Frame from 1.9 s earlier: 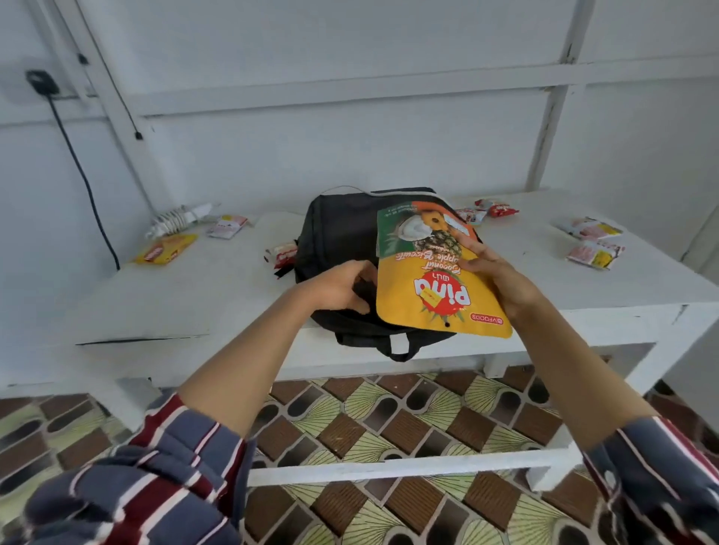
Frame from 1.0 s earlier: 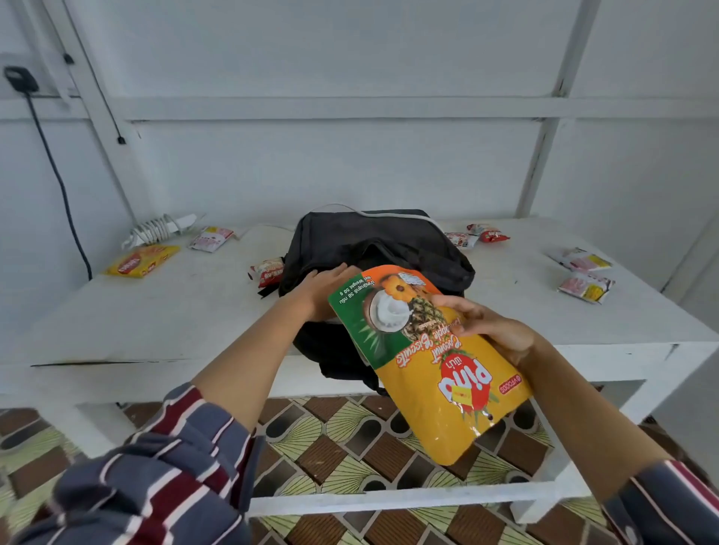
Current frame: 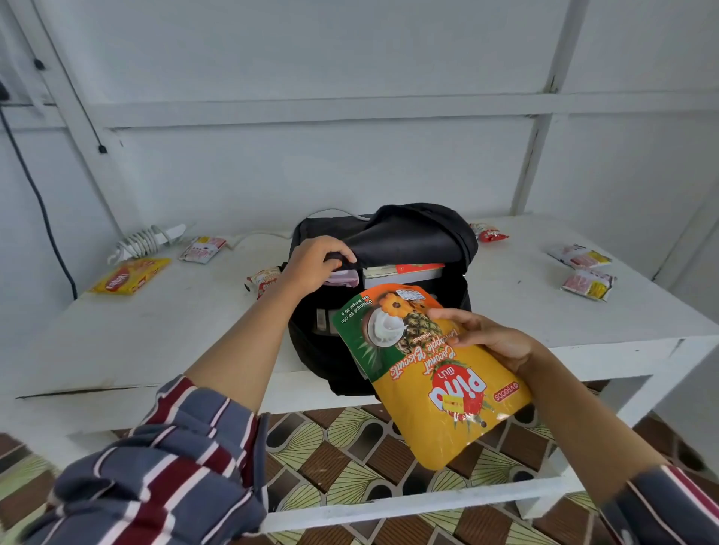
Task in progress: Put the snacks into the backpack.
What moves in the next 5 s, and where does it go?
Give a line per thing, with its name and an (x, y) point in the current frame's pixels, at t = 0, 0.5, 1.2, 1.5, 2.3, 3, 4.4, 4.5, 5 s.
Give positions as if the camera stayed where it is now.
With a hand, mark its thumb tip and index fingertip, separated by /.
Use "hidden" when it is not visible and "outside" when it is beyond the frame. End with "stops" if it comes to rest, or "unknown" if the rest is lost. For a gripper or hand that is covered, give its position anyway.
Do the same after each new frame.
yellow Pina biscuit pouch: (425, 362) (405, 343) (353, 276) (350, 277) (336, 263) (330, 259) (329, 269) (326, 271) (308, 287)
black backpack: (380, 275) (384, 264) (411, 303) (405, 305) (405, 297) (403, 300) (403, 301) (402, 303) (388, 301)
left hand: (335, 260)/(351, 260) (340, 253)/(351, 244) (342, 252)/(347, 221) (342, 250)/(345, 223) (341, 248)/(345, 222) (335, 245)/(339, 220) (337, 258)/(342, 236) (336, 261)/(341, 244) (326, 211)/(320, 236)
right hand: (452, 346)/(423, 317) (422, 330)/(405, 303) (364, 263)/(371, 244) (370, 259)/(383, 243) (336, 306)/(328, 273) (331, 297)/(329, 266) (332, 291)/(337, 259) (338, 293)/(340, 260) (381, 210)/(367, 198)

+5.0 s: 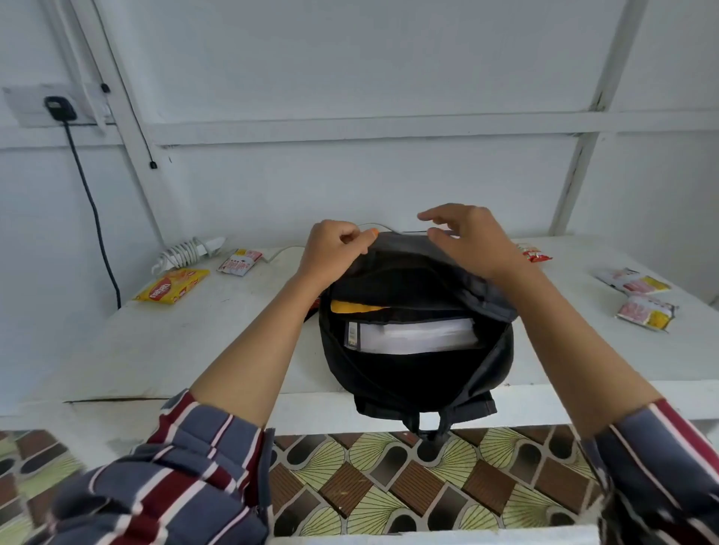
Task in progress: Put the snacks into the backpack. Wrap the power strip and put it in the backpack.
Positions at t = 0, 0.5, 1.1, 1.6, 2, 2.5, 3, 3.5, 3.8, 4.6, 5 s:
black backpack: (418, 320) (421, 290) stops
white power strip with cord: (188, 253) (188, 253) (188, 253) (188, 253) (188, 253) (200, 247) (193, 229) (180, 194) (170, 171) (186, 194) (178, 198)
left hand: (373, 229)/(366, 255) (316, 278)/(313, 269) (180, 284)/(180, 273) (172, 262)/(175, 253) (185, 251)/(186, 237) (208, 256)/(196, 228) (197, 238)/(190, 216) (181, 205)/(179, 178) (184, 190)/(180, 158) (203, 215)/(199, 182) (187, 209)/(188, 188)
right hand: (431, 229)/(416, 217) (345, 267)/(336, 256) (215, 283)/(212, 270) (213, 259)/(210, 250) (221, 249)/(218, 235) (222, 237)/(225, 234) (218, 218)/(222, 215) (235, 189)/(230, 180) (219, 179)/(215, 182) (204, 208)/(202, 177) (201, 213)/(194, 179)

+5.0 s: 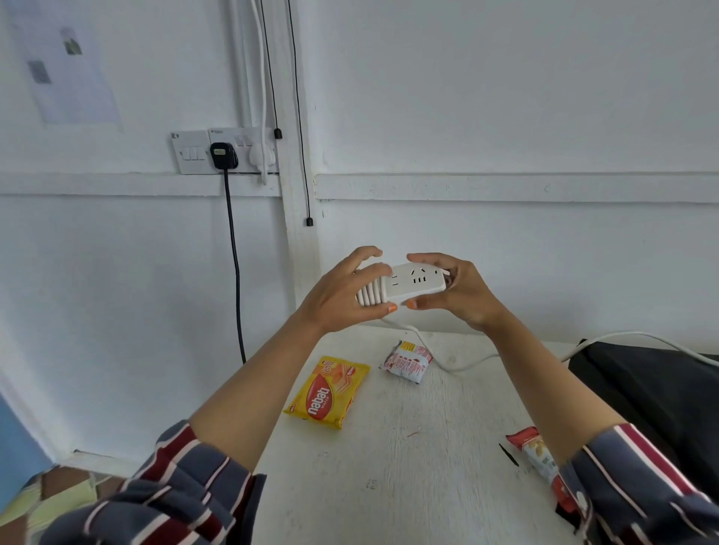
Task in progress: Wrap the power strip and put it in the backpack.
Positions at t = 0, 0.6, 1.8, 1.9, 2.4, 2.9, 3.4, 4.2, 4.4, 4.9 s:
white power strip with cord: (384, 288) (385, 287) (362, 272) (368, 274) (384, 270) (381, 285) (383, 286) (403, 299) (402, 277) (397, 280)
left hand: (395, 304)/(388, 270) (397, 322)/(391, 260) (366, 294)/(361, 246) (372, 296)/(370, 247) (383, 298)/(386, 250) (401, 307)/(387, 250) (398, 308)/(383, 236) (417, 320)/(420, 273) (418, 301)/(407, 257) (412, 302)/(409, 250)
right hand: (411, 310)/(407, 262) (411, 303)/(416, 265) (402, 297)/(406, 303) (398, 302)/(400, 302) (397, 272)/(415, 241) (390, 285)/(403, 268) (394, 286)/(402, 275) (430, 281)/(415, 283) (418, 284)/(401, 284) (394, 321)/(392, 324)

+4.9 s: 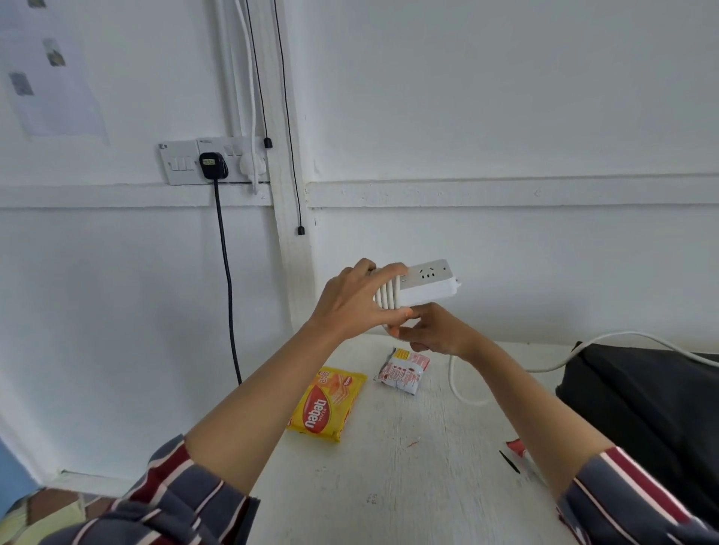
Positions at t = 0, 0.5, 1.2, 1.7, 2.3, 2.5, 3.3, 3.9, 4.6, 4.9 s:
white power strip with cord: (392, 289) (395, 296) (407, 305) (416, 298) (469, 282) (515, 277) (601, 297) (618, 303) (564, 281) (596, 268)
left hand: (408, 310)/(404, 258) (410, 317)/(398, 271) (423, 324)/(431, 265) (430, 319)/(427, 276) (484, 300)/(475, 258) (531, 297)/(518, 253) (644, 316)/(623, 260) (654, 324)/(665, 268) (611, 303)/(576, 260) (624, 292)/(605, 245)
right hand: (391, 330)/(389, 333) (410, 307)/(412, 294) (432, 274)/(426, 272) (461, 310)/(467, 323) (511, 294)/(501, 288) (548, 293)/(544, 290) (629, 295)/(623, 276) (664, 302)/(646, 303) (656, 309)/(631, 302) (647, 314)/(626, 317)

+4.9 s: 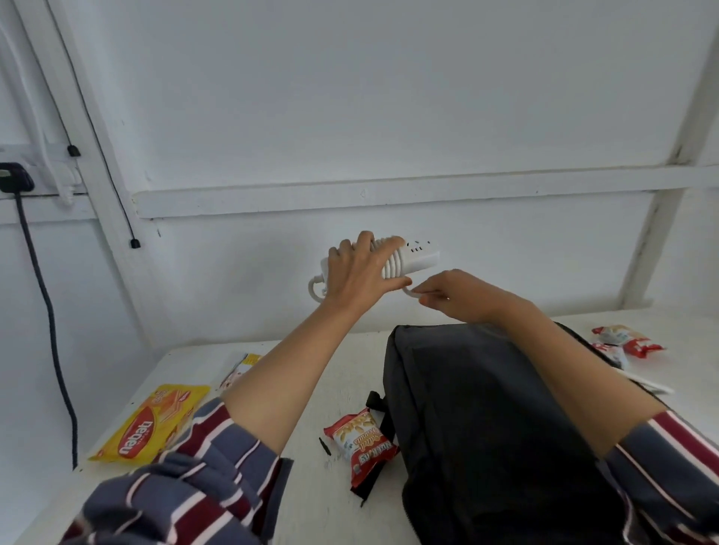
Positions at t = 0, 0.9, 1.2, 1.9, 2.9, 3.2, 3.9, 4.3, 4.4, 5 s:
white power strip with cord: (384, 261) (511, 292) (531, 294) (513, 283) (531, 284) (534, 293) (532, 298) (548, 292) (549, 295) (542, 297)
left hand: (405, 279)/(391, 240) (544, 314)/(513, 270) (567, 314)/(551, 269) (550, 297)/(531, 258) (550, 301)/(534, 260) (569, 316)/(540, 272) (561, 325)/(536, 259) (588, 316)/(578, 246) (590, 318)/(574, 255) (586, 319)/(548, 270)
right hand: (421, 297)/(414, 301) (539, 266)/(526, 267) (547, 261)/(544, 265) (554, 312)/(537, 288) (577, 274)/(566, 271) (562, 270)/(564, 259) (559, 278)/(542, 284) (569, 273)/(560, 270) (569, 276)/(563, 273) (560, 275)/(556, 286)

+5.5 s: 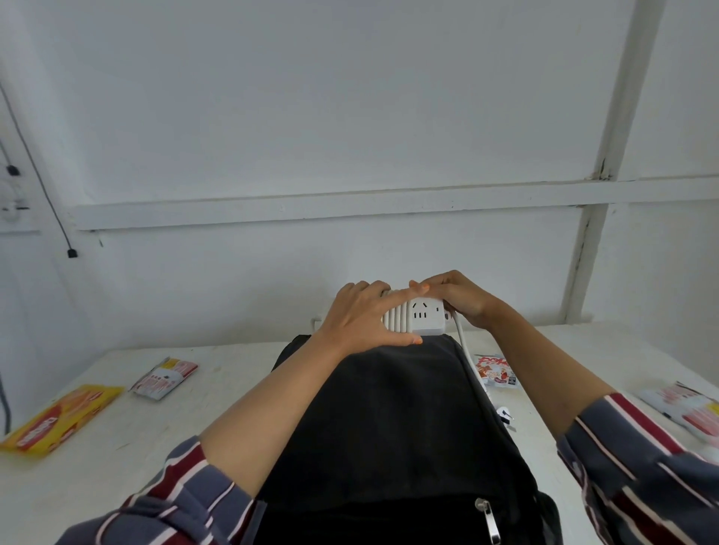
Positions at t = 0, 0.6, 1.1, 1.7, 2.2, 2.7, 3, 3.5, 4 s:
white power strip with cord: (391, 312) (387, 316) (393, 296) (376, 293) (389, 314) (390, 313) (402, 321) (392, 307) (385, 309)
left hand: (420, 335)/(419, 278) (414, 342)/(411, 282) (425, 316)/(411, 265) (400, 309)/(389, 259) (416, 339)/(408, 288) (418, 338)/(408, 290) (426, 349)/(424, 294) (419, 330)/(418, 266) (412, 331)/(405, 281)
right hand: (412, 284)/(416, 305) (415, 282)/(414, 302) (440, 311)/(429, 303) (417, 322)/(415, 313) (405, 317)/(424, 312) (422, 289)/(417, 283) (425, 286)/(429, 283) (427, 278)/(412, 287) (406, 351)/(392, 279)

